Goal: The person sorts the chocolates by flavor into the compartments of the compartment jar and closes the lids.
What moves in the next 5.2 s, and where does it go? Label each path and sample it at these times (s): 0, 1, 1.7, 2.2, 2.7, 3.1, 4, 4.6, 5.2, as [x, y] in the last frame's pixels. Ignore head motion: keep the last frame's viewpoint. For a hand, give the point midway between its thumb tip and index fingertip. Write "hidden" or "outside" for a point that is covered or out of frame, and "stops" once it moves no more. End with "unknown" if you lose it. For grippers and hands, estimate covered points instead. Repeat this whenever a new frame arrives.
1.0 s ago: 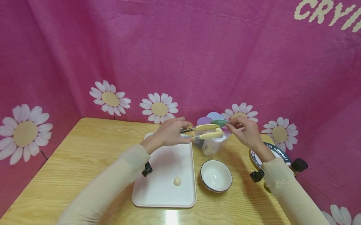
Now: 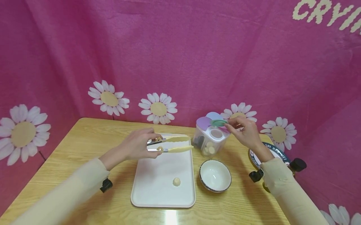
metal tongs with yellow tips: [162, 146] [150, 180] [152, 182] [156, 170] [171, 151] [185, 139] [192, 134] [156, 136] [113, 141]
white chocolate ball: [177, 182] [177, 182] [176, 182] [182, 167] [197, 146] [210, 134] hidden hidden hidden
left hand: [165, 146] [152, 179] [154, 181] [159, 169] [172, 151] [185, 139] [192, 135] [158, 137] [120, 140]

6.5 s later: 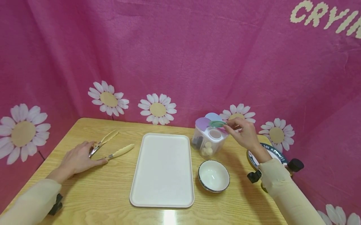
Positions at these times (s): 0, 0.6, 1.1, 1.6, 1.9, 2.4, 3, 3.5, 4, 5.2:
green jar flip lid: [217, 124] [217, 124] [217, 124] [217, 124] [217, 124] [217, 129] [216, 132] stops
left hand: [109, 149] [143, 132] [188, 130] [213, 123] [215, 123] [215, 129] [214, 137] [214, 137] [214, 138] [169, 164]
right hand: [226, 126] [226, 126] [226, 126] [225, 126] [226, 126] [225, 131] [221, 137] [221, 138] [221, 138] [189, 162]

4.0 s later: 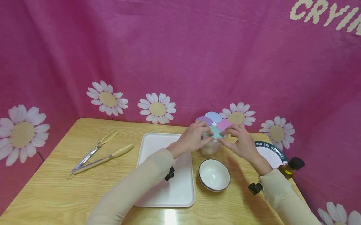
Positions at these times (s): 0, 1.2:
left hand: [214, 137] [169, 163]
right hand: [221, 137] [189, 162]

